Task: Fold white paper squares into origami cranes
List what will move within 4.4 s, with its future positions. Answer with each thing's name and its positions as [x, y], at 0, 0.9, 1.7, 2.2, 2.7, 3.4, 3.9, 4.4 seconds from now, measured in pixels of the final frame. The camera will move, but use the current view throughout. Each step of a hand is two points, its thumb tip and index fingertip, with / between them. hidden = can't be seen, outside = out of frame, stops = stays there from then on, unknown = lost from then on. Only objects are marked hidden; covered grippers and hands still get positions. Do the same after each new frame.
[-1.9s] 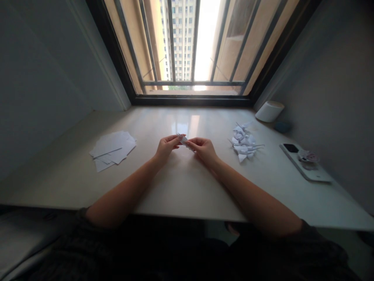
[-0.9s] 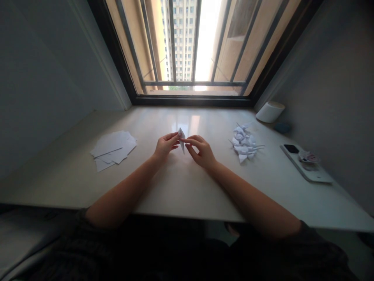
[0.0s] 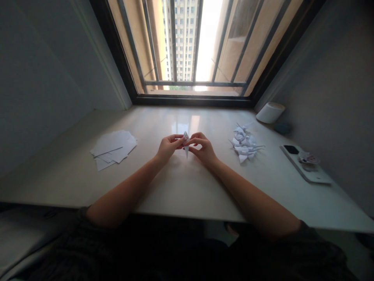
right hand: [185, 148]/[184, 145] [186, 145]/[186, 145] [189, 141]/[190, 141] [188, 142]/[190, 137] [187, 142]/[189, 146] [189, 143]/[188, 137] stops

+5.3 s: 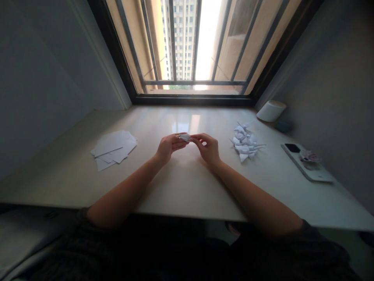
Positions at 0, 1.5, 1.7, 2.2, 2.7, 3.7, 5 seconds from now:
left hand: [181, 136]/[186, 134] [189, 140]/[188, 138] [188, 140]/[185, 129] [190, 141]/[189, 139] [187, 139]/[186, 137] [187, 139]/[185, 137] [183, 135]/[182, 135]
right hand: [192, 138]/[190, 139] [190, 140]/[191, 140] [189, 141]/[190, 140] [191, 140]/[192, 138] [191, 140]/[196, 133] [190, 140]/[190, 137] [188, 143]/[188, 138]

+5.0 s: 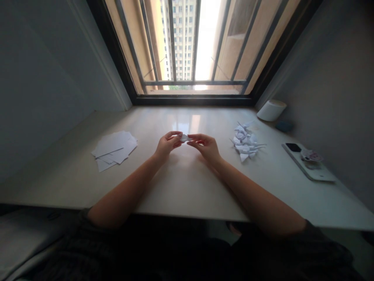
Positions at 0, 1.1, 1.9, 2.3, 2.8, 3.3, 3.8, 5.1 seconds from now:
left hand: [184, 135]/[182, 135] [189, 141]/[190, 141] [192, 146]/[191, 145] [190, 144]/[189, 143] [190, 144]/[188, 142] [190, 144]/[189, 142] [190, 143]/[188, 142] [188, 139]/[187, 139]
right hand: [188, 143]/[188, 138] [193, 138]/[190, 137] [194, 137]/[193, 140] [194, 136]/[194, 137] [190, 140]/[190, 139] stops

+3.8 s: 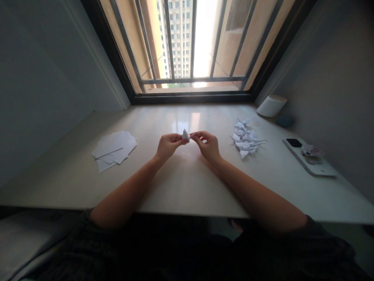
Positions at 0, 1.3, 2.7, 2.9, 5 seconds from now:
right hand: [192, 136]/[191, 137] [190, 137]/[190, 138] [192, 135]/[192, 137] [196, 132]/[195, 128] [191, 137]/[191, 140]

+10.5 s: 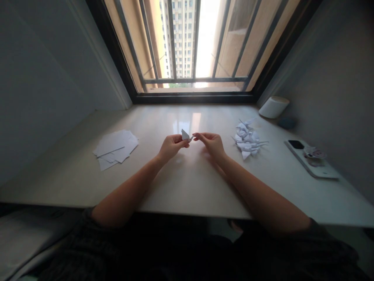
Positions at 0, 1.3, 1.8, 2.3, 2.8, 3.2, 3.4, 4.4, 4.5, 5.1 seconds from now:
left hand: [192, 141]/[191, 141] [192, 142]/[191, 143] [193, 143]/[192, 144] [188, 136]/[187, 136] [187, 135]/[187, 137] [186, 134]/[187, 136] [186, 135]/[187, 136] [185, 134]/[185, 134] stops
right hand: [195, 134]/[194, 137] [192, 137]/[191, 139] [191, 138]/[190, 138] [189, 140]/[190, 142] [187, 145]/[188, 143] [187, 144]/[188, 143] [187, 143]/[188, 144] stops

